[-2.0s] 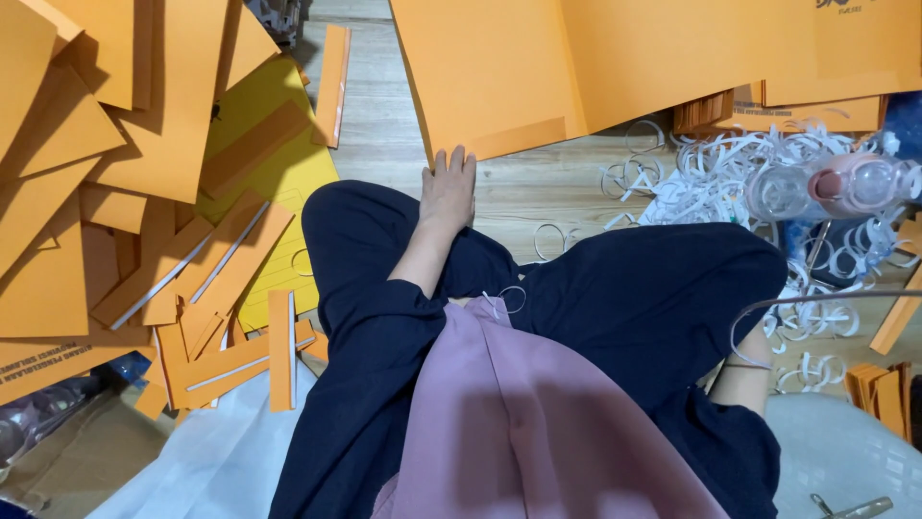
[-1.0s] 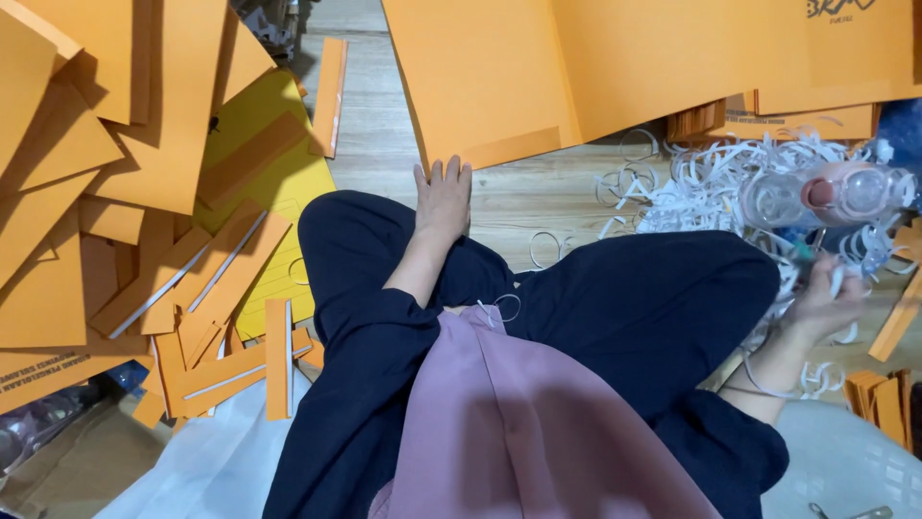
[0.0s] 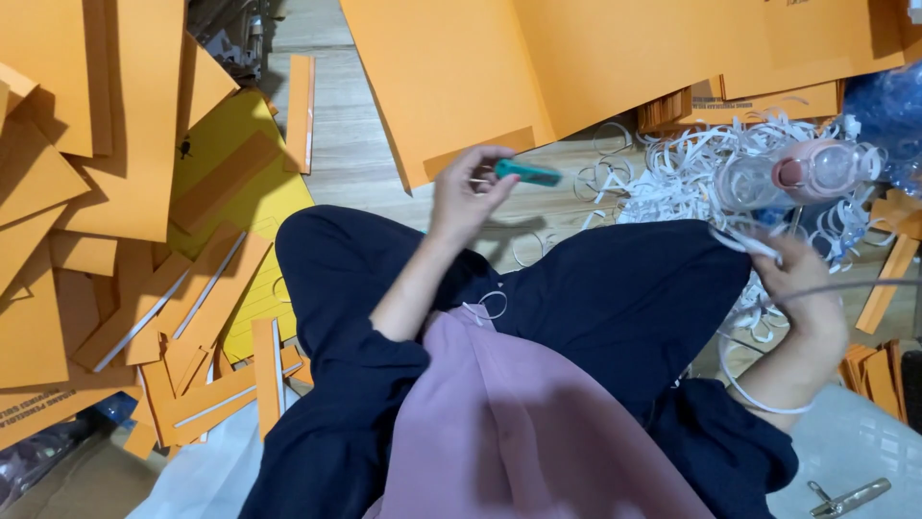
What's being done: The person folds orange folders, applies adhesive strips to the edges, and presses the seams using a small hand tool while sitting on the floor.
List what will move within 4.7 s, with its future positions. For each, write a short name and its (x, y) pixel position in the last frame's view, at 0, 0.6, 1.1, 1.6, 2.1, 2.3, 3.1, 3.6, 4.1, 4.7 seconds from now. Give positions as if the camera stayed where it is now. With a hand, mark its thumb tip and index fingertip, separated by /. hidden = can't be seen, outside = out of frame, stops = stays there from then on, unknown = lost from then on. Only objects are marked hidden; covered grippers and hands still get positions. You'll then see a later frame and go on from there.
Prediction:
orange folder: (536, 69) (536, 69) (536, 69) (536, 69) (536, 69) (536, 69) (536, 69) (536, 69) (519, 47) outside
small teal hand tool: (527, 173) (502, 182) (441, 165) (520, 131) (448, 168) (532, 139) (433, 172) (471, 216) (464, 219) (455, 211)
left hand: (516, 179)/(513, 157) (497, 191)/(496, 163) (433, 175)/(432, 172) (421, 175)/(426, 171) (411, 162)/(420, 161) (406, 157)/(418, 159) (405, 156)/(417, 155) (349, 130)/(358, 132) (403, 140)/(385, 138) unknown
right hand: (756, 254)/(749, 234) (497, 197)/(501, 181) (448, 190)/(457, 181) (527, 159)/(539, 152) (462, 194)/(465, 182) (537, 166)/(550, 160) (447, 198)/(448, 188) (479, 235)/(487, 220) (466, 239)/(482, 228) outside

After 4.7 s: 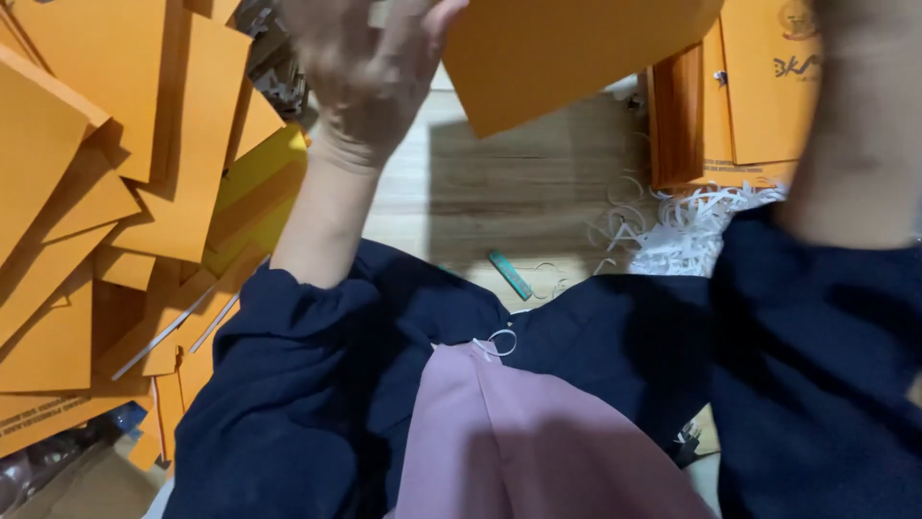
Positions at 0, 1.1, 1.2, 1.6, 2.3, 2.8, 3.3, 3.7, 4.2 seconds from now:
orange folder: (569, 50) (403, 103) (380, 122) (421, 136) (423, 157) stops
orange adhesive strip: hidden (423, 216) (460, 242) (494, 279) (452, 188) (522, 190) (508, 210) (505, 220) (510, 208)
right hand: (584, 34)/outside (637, 25)/(647, 6) (624, 39)/(628, 23) (575, 129)/(570, 119) (495, 226)/(491, 222) (577, 193)/(582, 191) (557, 211)/(563, 207) (552, 222)/(558, 219) (563, 200)/(570, 206)

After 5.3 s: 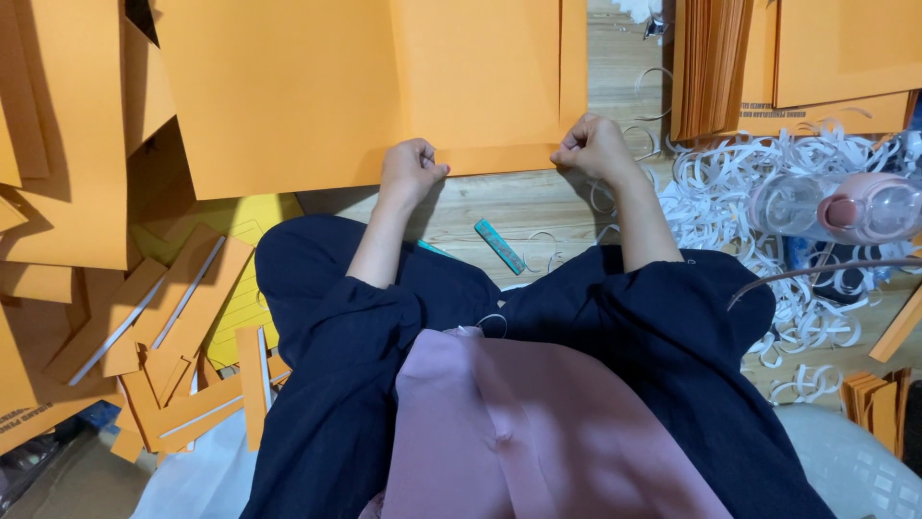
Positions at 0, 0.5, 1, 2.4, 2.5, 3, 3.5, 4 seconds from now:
small teal hand tool: (500, 247) (500, 247) (500, 247) (483, 239) (489, 224) (568, 154) (461, 173) (432, 261)
left hand: (445, 173)/(434, 167) (445, 174)/(436, 168) (445, 174)/(435, 168) (470, 164)/(459, 164) (468, 165)/(460, 163) (464, 167)/(459, 159) (446, 143)/(448, 141) (399, 176)/(346, 175)
right hand: (555, 161)/(563, 154) (557, 159)/(564, 153) (557, 157)/(563, 151) (491, 244)/(493, 226) (491, 230)/(497, 214) (556, 164)/(570, 158) (475, 183)/(473, 177) (499, 181)/(503, 162)

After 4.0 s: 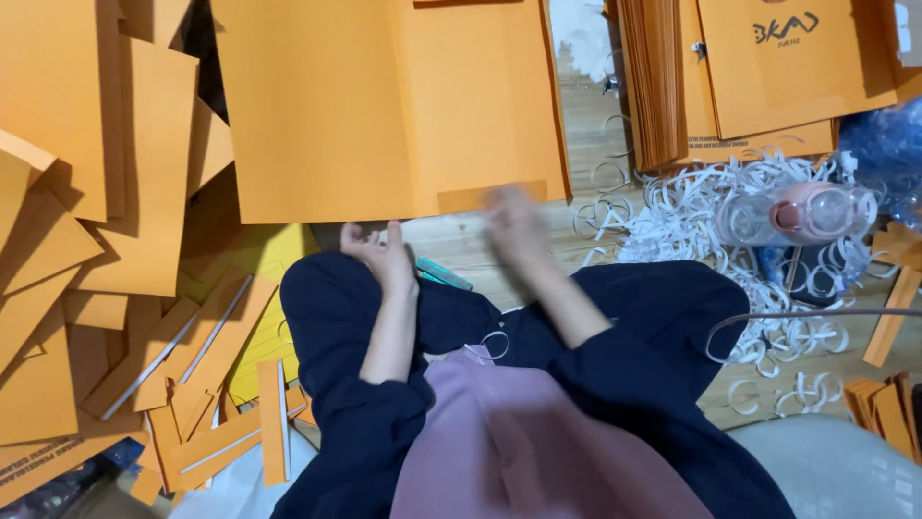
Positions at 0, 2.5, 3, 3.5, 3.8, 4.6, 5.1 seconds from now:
orange folder: (396, 107) hidden hidden (54, 327) stops
orange folder: (789, 50) (771, 48) (768, 45) (723, 21) (623, 40) (479, 51) (477, 73)
right hand: (483, 218)/(486, 202) (696, 135)/(715, 139) (730, 133)/(727, 133) outside outside (446, 190)/(434, 152) (469, 203)/(475, 174)

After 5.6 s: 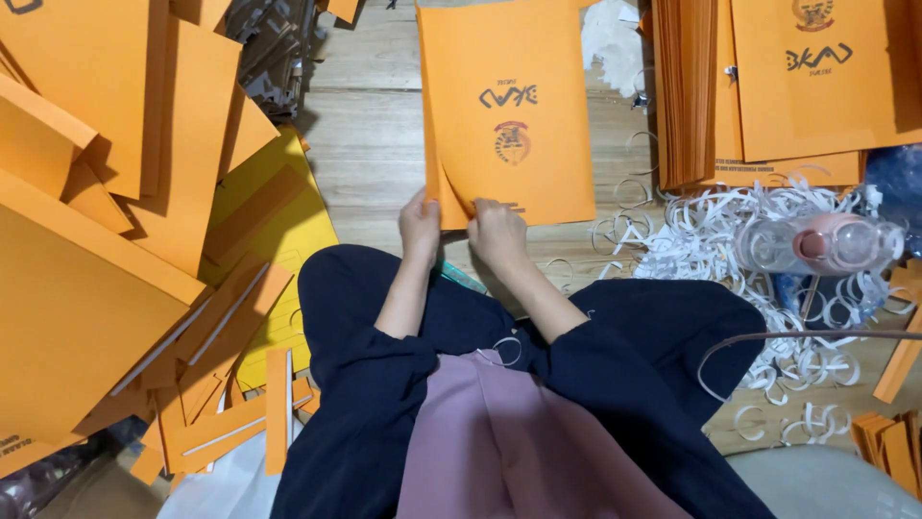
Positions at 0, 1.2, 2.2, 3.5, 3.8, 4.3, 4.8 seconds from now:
orange folder: (509, 112) (558, 104) (555, 85) (558, 118) stops
orange adhesive strip: hidden hidden hidden hidden (230, 291) (377, 201) (497, 156)
white tape backing strip: hidden hidden hidden hidden hidden (351, 198) (505, 147)
left hand: (437, 201)/(436, 185) (426, 216)/(415, 140) (406, 197)/(402, 111) (272, 246)/(259, 235) (267, 265)/(265, 265) (449, 196)/(443, 199) (493, 220)/(452, 184)
right hand: (476, 220)/(476, 201) (511, 216)/(532, 158) (498, 213)/(524, 163) (496, 196)/(524, 147) (495, 197)/(525, 149) (482, 203)/(485, 176) (514, 216)/(509, 218)

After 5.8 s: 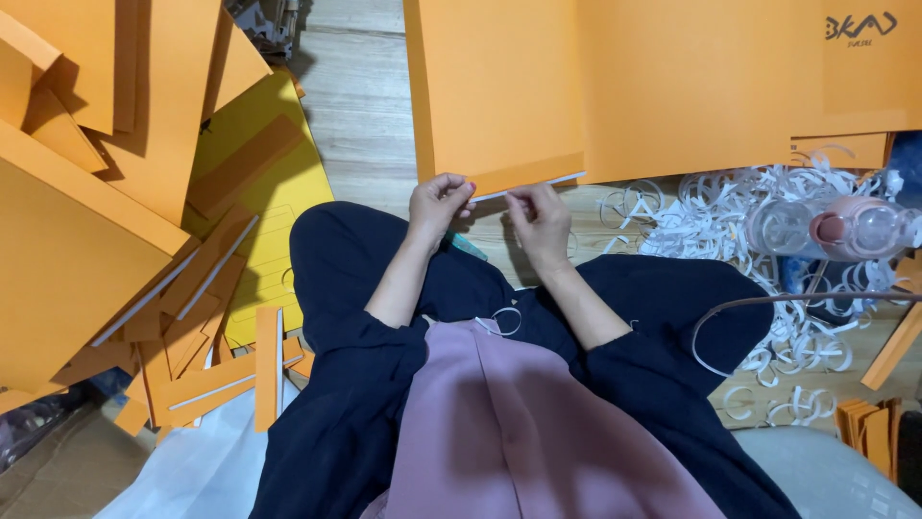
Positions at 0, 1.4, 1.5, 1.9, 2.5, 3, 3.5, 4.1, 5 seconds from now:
orange adhesive strip: (524, 177) (516, 179) (515, 179) (514, 176) (514, 174) (478, 120) (451, 108) (519, 137) (504, 165)
white tape backing strip: (527, 187) (537, 191) (536, 191) (526, 191) (541, 189) (600, 122) (530, 250) (536, 278) (536, 278)
left hand: (471, 184)/(470, 182) (476, 183)/(477, 185) (476, 183)/(477, 185) (477, 185)/(478, 184) (477, 185)/(478, 186) (412, 156)/(414, 156) (433, 157)/(423, 161) (433, 156)/(430, 145) (452, 173)/(445, 171)
right hand: (506, 195)/(509, 197) (483, 202)/(485, 200) (482, 201)/(486, 199) (494, 197)/(493, 196) (485, 202)/(488, 199) (650, 148)/(649, 151) (518, 252)/(518, 241) (575, 154)/(578, 147) (550, 166)/(560, 164)

